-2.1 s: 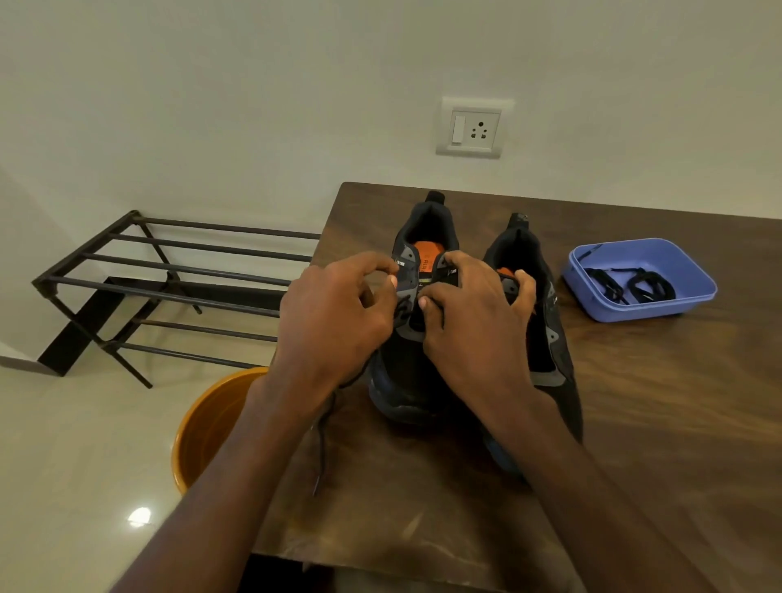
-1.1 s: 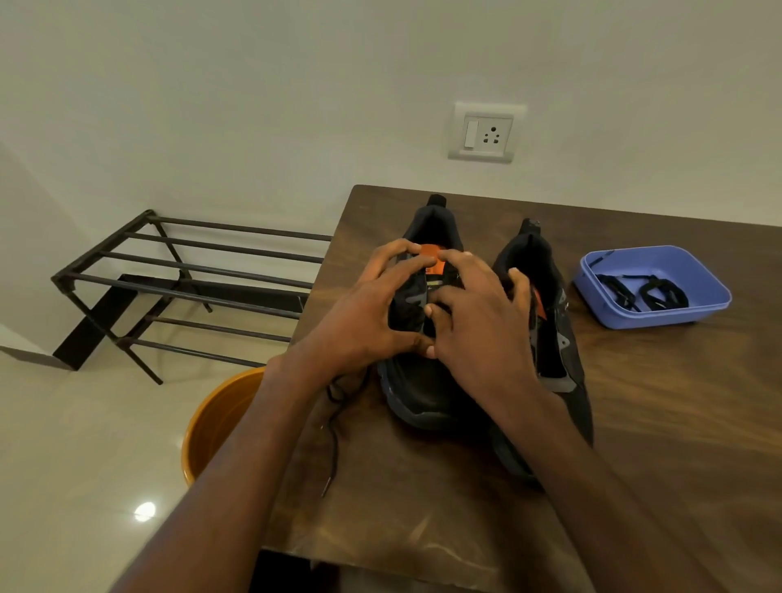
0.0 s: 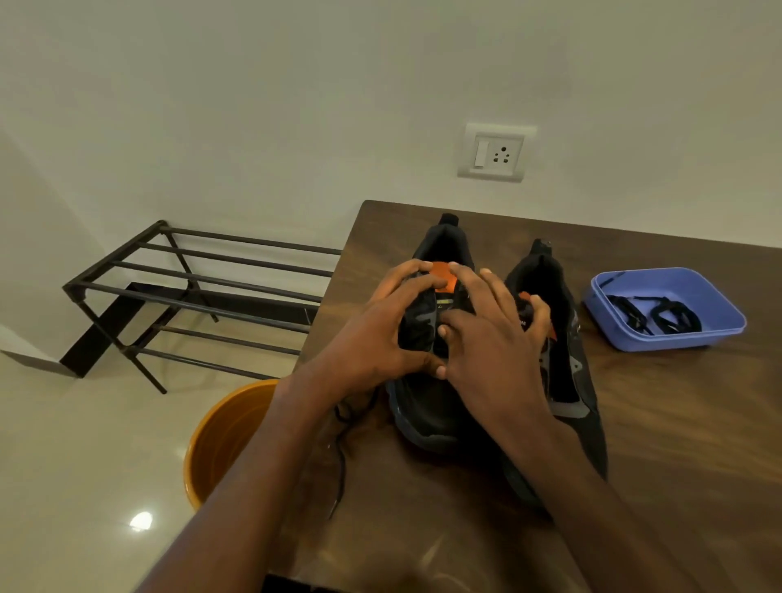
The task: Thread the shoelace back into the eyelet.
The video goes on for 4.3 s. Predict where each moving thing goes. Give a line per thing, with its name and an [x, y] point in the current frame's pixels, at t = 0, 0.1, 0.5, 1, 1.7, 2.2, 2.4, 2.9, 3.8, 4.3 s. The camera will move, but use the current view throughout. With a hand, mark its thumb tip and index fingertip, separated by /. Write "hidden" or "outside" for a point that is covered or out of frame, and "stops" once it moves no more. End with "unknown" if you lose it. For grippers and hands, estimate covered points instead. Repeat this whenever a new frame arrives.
black shoelace: [346, 422] [346, 422] [347, 421] [351, 417] [361, 417] [361, 419] [362, 418] [361, 419] [483, 295] [450, 325]
black shoe with orange tongue: [431, 342] [434, 342] [433, 341] [433, 341] [433, 342] [437, 341] [433, 341] [437, 341] [443, 339] [449, 340]
left hand: [445, 368]/[445, 278] [446, 371]/[445, 279] [443, 366]/[443, 278] [445, 367]/[443, 279] [447, 368]/[445, 279] [446, 368]/[443, 279] [444, 365]/[443, 278] [445, 368]/[443, 280] [453, 362]/[451, 322] [453, 334]/[454, 330]
right hand: [431, 359]/[434, 325] [459, 328]/[455, 314] [434, 347]/[435, 324] [435, 346]/[437, 316] [447, 329]/[444, 310] [488, 311]/[484, 271] [443, 330]/[442, 314] [462, 319]/[462, 288] [515, 298]/[504, 281] [471, 337]/[480, 288]

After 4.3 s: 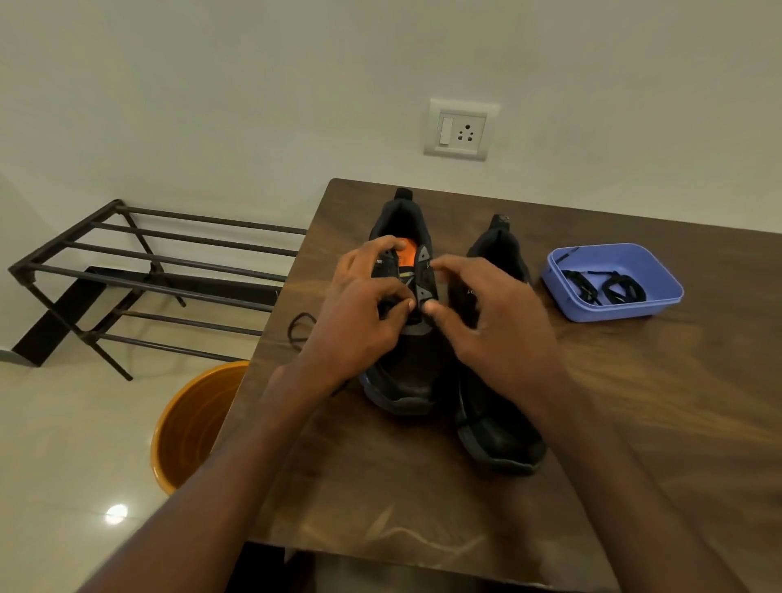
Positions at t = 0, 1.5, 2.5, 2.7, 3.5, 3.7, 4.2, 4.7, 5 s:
black shoelace: [408, 297] [403, 277] [409, 292] [405, 301] [407, 289] [374, 262] [392, 278] [409, 300] [406, 299]
left hand: [412, 307]/[413, 303] [383, 254]/[393, 261] [406, 295]/[404, 287] [405, 308]/[405, 306] [399, 288]/[402, 289] [348, 231]/[365, 239] [383, 271]/[388, 279] [403, 302]/[413, 292] [392, 295]/[411, 277]
right hand: [427, 307]/[436, 260] [391, 346]/[414, 261] stops

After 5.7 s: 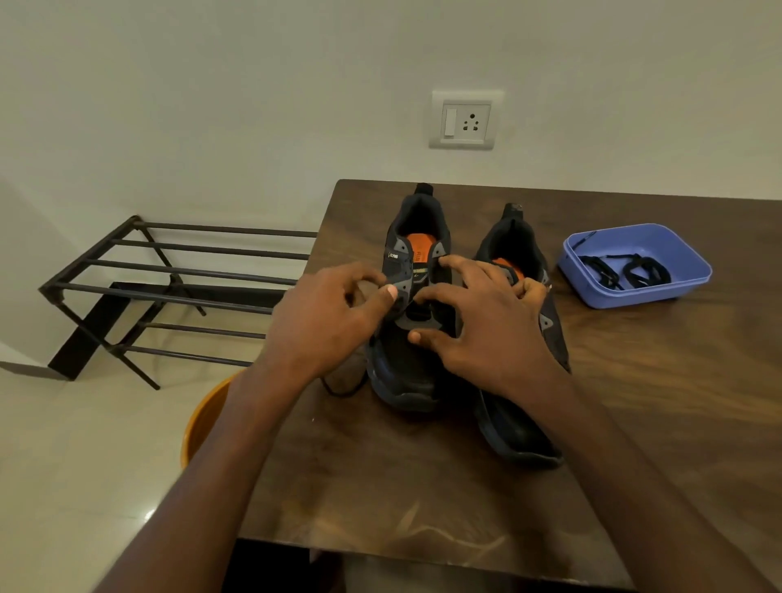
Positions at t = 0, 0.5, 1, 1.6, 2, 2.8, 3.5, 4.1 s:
black shoelace: [413, 306] [414, 305] [414, 293] [437, 274] [442, 274] [419, 299] [455, 265] [443, 270]
left hand: [390, 283]/[389, 277] [413, 321]/[424, 255] [417, 332]/[422, 257] [424, 337]/[417, 251] stops
right hand: [408, 333]/[414, 291] [420, 307]/[420, 295] [411, 305]/[412, 287] [436, 292]/[435, 264] [468, 263]/[472, 250] [420, 311]/[418, 301] [488, 253]/[484, 241] [453, 274]/[449, 253]

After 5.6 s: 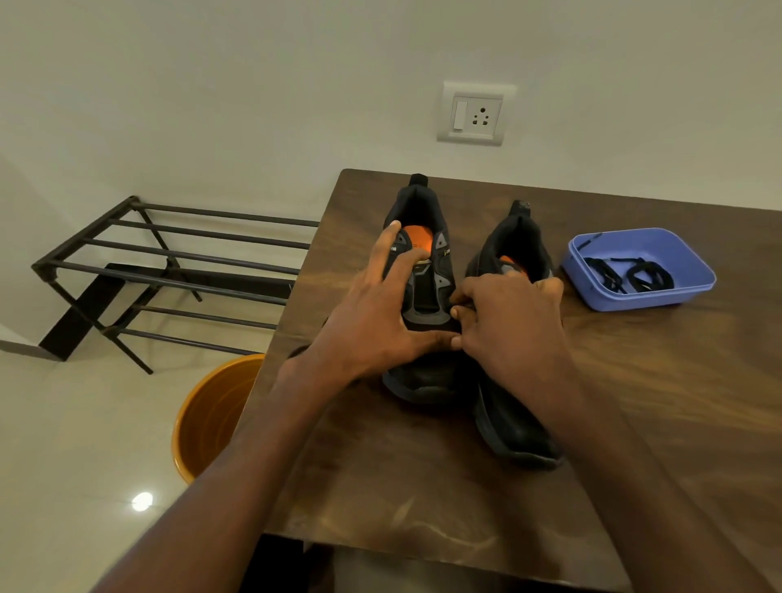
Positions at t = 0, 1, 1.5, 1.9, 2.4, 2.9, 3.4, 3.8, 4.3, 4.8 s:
black shoelace: [455, 308] [456, 305] [453, 288] [469, 299] [454, 300] [534, 243] [458, 302] [484, 245] [459, 302] [520, 239]
left hand: [459, 342]/[431, 249] [450, 345]/[436, 256] [450, 345]/[438, 258] [446, 346]/[436, 257] [445, 345]/[435, 257] [446, 345]/[435, 256] [444, 346]/[432, 253] [442, 345]/[430, 252] [441, 343]/[424, 265] [448, 338]/[430, 269]
right hand: [451, 312]/[454, 298] [460, 303]/[449, 300] [446, 290]/[453, 269] [469, 286]/[459, 288] [437, 314]/[446, 288] [569, 207]/[551, 205] [449, 313]/[448, 299] [489, 242]/[476, 243] [453, 311]/[450, 297] [533, 232]/[523, 230]

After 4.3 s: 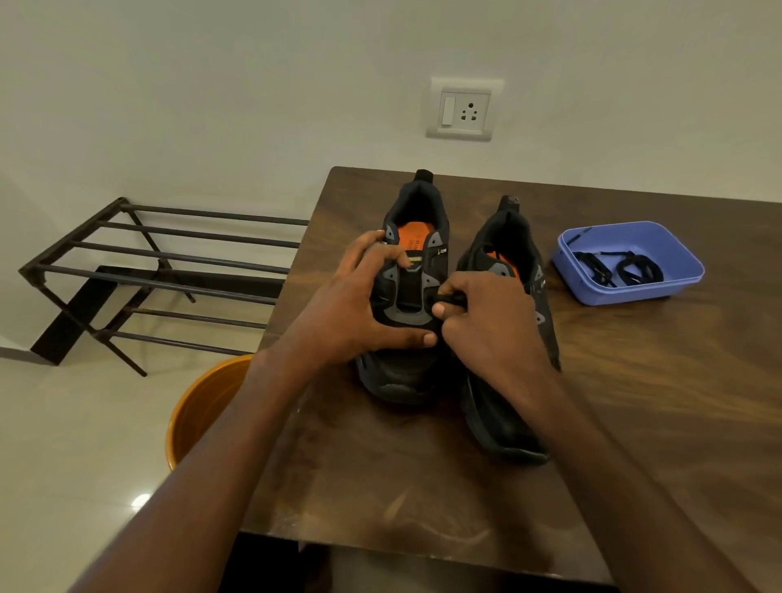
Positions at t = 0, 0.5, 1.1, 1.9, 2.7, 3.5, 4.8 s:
black shoelace: [447, 300] [504, 235] [562, 238] [508, 215] [321, 290] [217, 457] hidden
left hand: [429, 341]/[411, 263] [436, 336]/[417, 267] [474, 294]/[473, 284] [473, 294]/[472, 260] [309, 277]/[321, 265] [180, 389]/[187, 390] [552, 294]/[532, 248]
right hand: [440, 309]/[437, 295] [517, 228]/[508, 226] [554, 238]/[554, 224] [523, 220]/[508, 200] [318, 290]/[310, 266] [174, 369]/[174, 368] [644, 259]/[630, 244]

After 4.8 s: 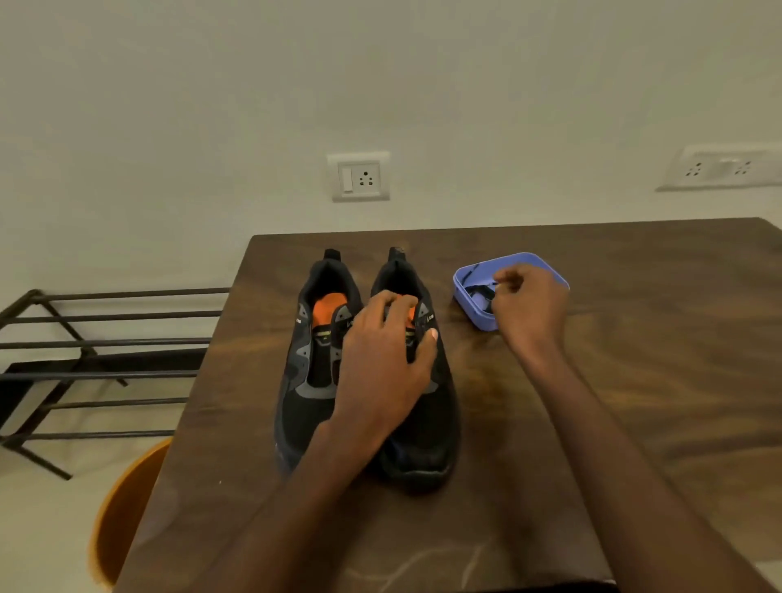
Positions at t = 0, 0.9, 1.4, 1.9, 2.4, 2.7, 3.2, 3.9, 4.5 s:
black shoelace: [483, 295] [485, 254] [445, 241] [471, 328] [480, 407] [493, 397] [471, 385] [538, 419] [461, 407]
black shoe with orange tongue: [315, 361] [315, 361] [315, 361] [315, 361] [315, 361] [315, 361] [315, 361] [301, 362] [285, 359]
black shoe with orange tongue: [413, 373] [408, 371] [408, 371] [408, 371] [408, 371] [408, 371] [408, 371] [408, 371] [392, 361]
left hand: [432, 331]/[413, 293] [429, 341]/[394, 283] [464, 319]/[449, 268] [347, 283]/[365, 299] [409, 321]/[412, 326] [365, 314]/[372, 310] [396, 335]/[402, 335] [382, 361]/[369, 313] [385, 351]/[379, 337]
right hand: [511, 287]/[500, 276] [503, 244]/[500, 245] [440, 233]/[421, 236] [527, 343]/[520, 335] [453, 318]/[435, 321] [521, 325]/[514, 289] [469, 347]/[454, 314] [439, 352]/[436, 341] [441, 326]/[431, 339]

